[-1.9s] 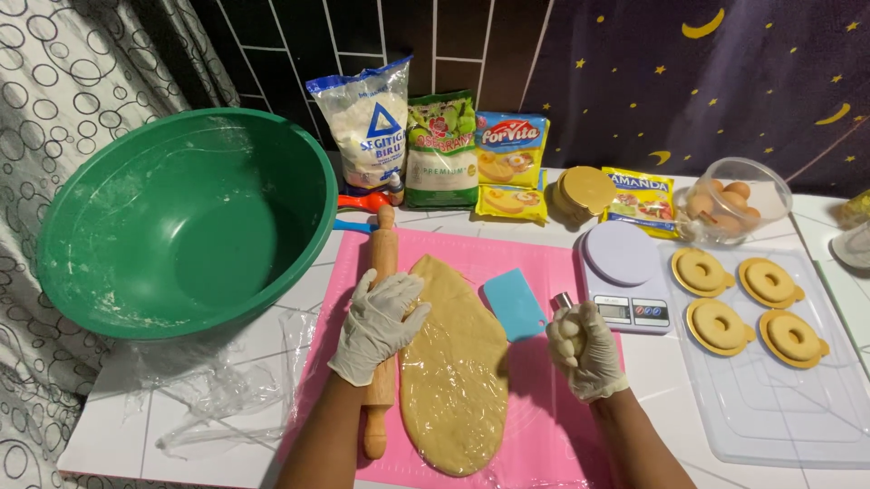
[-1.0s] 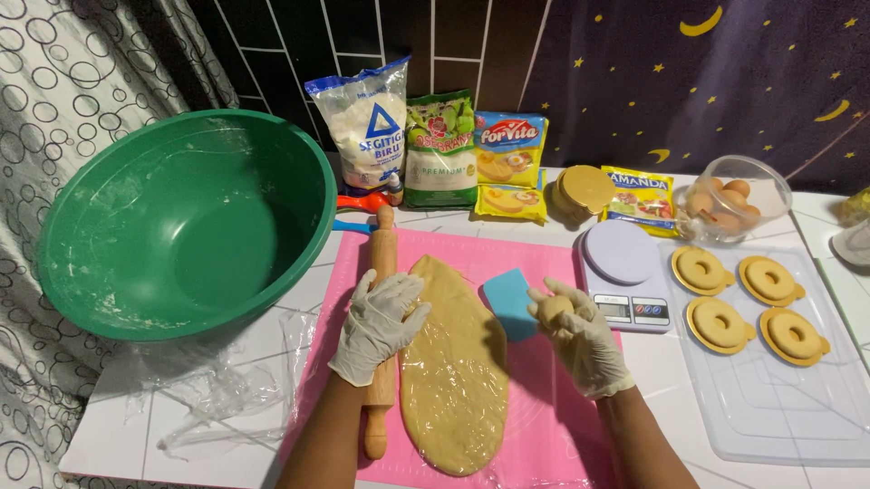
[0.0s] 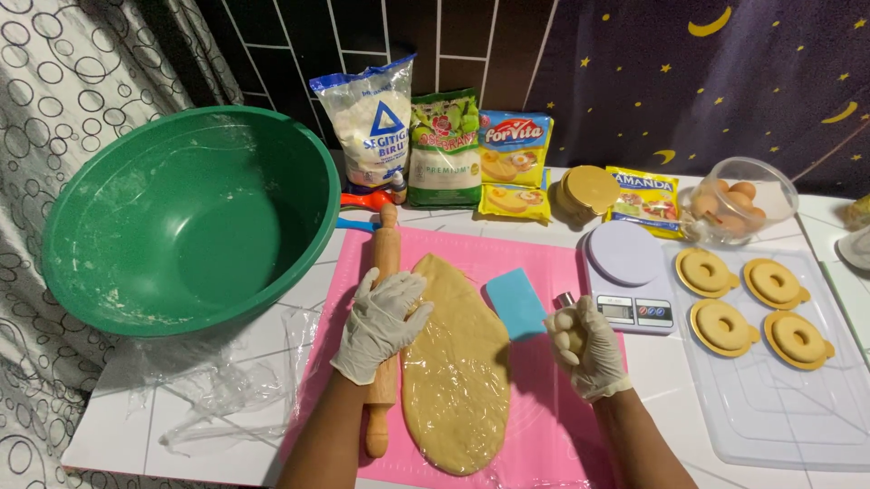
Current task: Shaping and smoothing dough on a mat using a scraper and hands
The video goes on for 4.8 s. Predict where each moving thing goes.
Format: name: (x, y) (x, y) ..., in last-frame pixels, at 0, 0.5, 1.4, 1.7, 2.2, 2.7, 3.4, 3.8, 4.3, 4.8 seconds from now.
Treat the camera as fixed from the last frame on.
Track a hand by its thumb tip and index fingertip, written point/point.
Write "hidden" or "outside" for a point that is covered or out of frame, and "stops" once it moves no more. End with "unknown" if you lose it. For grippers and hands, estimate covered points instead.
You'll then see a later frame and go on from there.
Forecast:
small dough ball: (572, 337) (576, 333) (574, 337) (554, 313) (575, 337) (570, 342) (562, 333) (579, 331) (551, 320) (578, 344)
right hand: (586, 297)/(560, 317) (575, 313)/(548, 299) (589, 301)/(568, 327) (556, 316)/(539, 286) (579, 311)/(568, 315) (565, 311)/(557, 312) (573, 306)/(565, 325) (578, 306)/(555, 282) (571, 317)/(551, 280) (594, 302)/(565, 310)

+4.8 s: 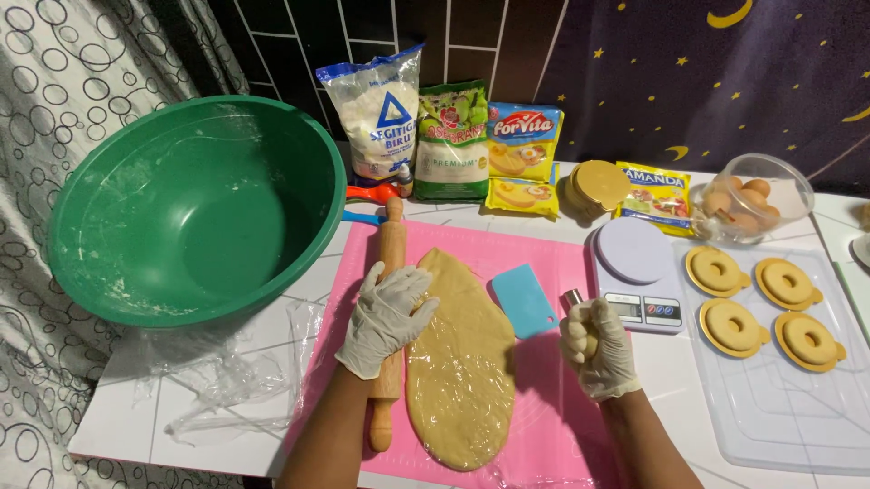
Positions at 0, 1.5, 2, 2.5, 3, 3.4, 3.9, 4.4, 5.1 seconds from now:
small dough ball: (586, 342) (575, 311) (584, 344) (580, 334) (581, 318) (584, 337) (586, 331) (588, 332) (572, 330)
right hand: (603, 300)/(573, 307) (603, 295)/(567, 277) (601, 300)/(578, 317) (599, 297)/(567, 289) (593, 298)/(564, 279) (604, 293)/(581, 305) (610, 289)/(577, 302) (596, 291)/(577, 302) (567, 312)/(555, 294)

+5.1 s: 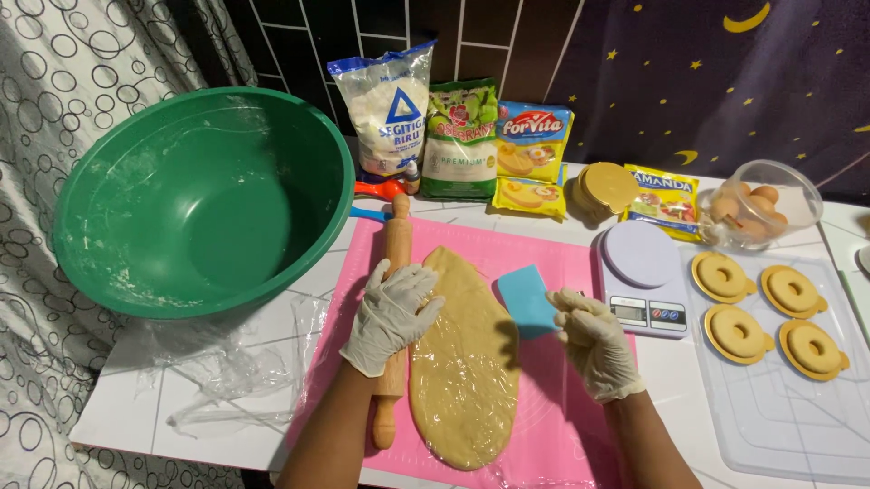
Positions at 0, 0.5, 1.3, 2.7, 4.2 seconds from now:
small dough ball: (578, 333) (592, 331) (596, 335) (594, 329) (577, 316)
right hand: (573, 314)/(561, 296) (599, 310)/(571, 297) (602, 309)/(590, 294) (610, 312)/(585, 303) (584, 303)/(563, 278)

